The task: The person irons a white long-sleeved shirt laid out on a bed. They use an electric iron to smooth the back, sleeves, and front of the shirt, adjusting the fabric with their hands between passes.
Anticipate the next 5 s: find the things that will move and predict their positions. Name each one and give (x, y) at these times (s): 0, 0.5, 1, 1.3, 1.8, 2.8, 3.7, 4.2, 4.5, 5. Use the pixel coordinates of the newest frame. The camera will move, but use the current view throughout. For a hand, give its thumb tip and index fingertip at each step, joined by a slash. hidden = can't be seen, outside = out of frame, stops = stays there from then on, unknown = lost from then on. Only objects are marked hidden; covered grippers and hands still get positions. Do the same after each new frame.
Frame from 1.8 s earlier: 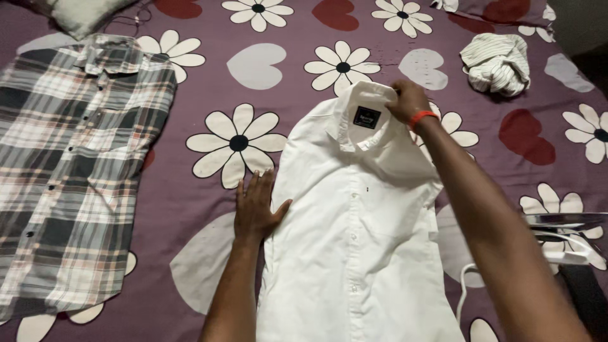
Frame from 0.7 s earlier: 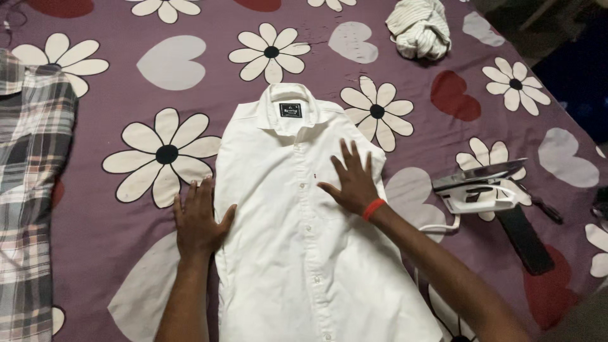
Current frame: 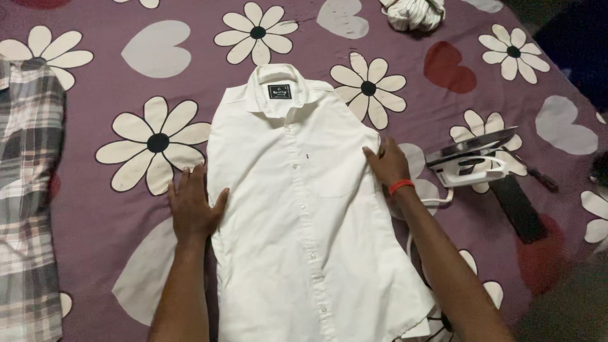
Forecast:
white button-up shirt: (303, 217) (301, 214) (302, 206) (303, 208) (318, 222) (314, 227) stops
white electric iron: (470, 160) (470, 160) (470, 160) (470, 160) (470, 160) (477, 146) outside outside outside outside
left hand: (228, 191)/(200, 164) (226, 189)/(197, 161) (211, 189)/(185, 173) (229, 293)/(195, 275) (269, 317)/(246, 297) (419, 322)/(426, 282) (426, 327)/(424, 286) outside outside (277, 312)/(260, 277)
right hand: (365, 150)/(382, 146) (380, 233)/(392, 216) (399, 276)/(414, 256) (406, 275)/(411, 259) (421, 323)/(437, 301) (449, 162)/(463, 157) outside (465, 287)/(456, 257) (408, 290)/(399, 271) (387, 299)/(373, 283)

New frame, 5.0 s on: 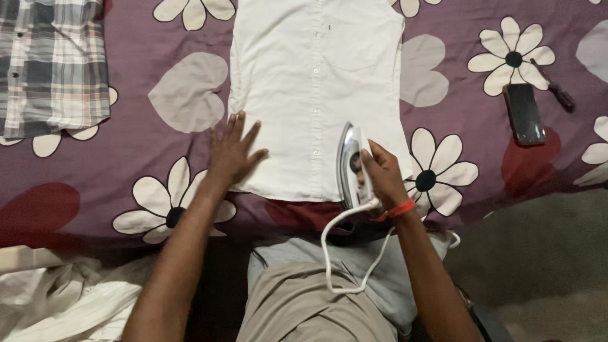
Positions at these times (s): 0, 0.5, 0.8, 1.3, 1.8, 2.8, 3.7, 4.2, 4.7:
white electric iron: (356, 167) (334, 151) (332, 143) (332, 136) (356, 140) (390, 152) (333, 137) (364, 146) (394, 164)
left hand: (268, 152)/(259, 122) (269, 124)/(257, 98) (268, 123)/(257, 98) (268, 127)/(259, 102) (268, 126)/(259, 102) (269, 128)/(259, 104) stops
right hand: (363, 151)/(356, 142) (344, 142)/(337, 136) (343, 142)/(337, 139) (346, 144)/(342, 142) (368, 141)/(364, 140) (405, 156)/(398, 157) (349, 143)/(345, 143) (381, 149)/(377, 149) (416, 166)/(408, 169)

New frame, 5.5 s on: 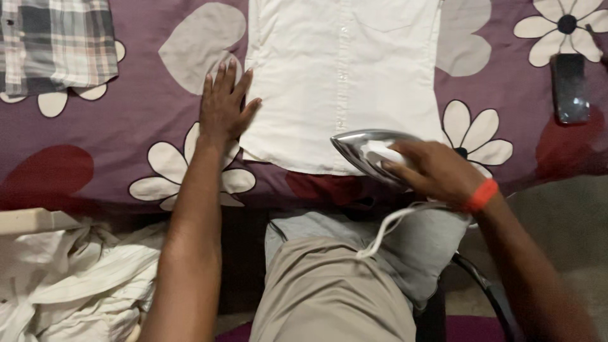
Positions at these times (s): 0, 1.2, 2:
white electric iron: (378, 156) (287, 164) (326, 189)
left hand: (260, 102)/(249, 69) (253, 112)/(237, 79) (249, 114)/(236, 83)
right hand: (387, 168)/(389, 155) (276, 170)/(297, 167) (333, 186)/(337, 190)

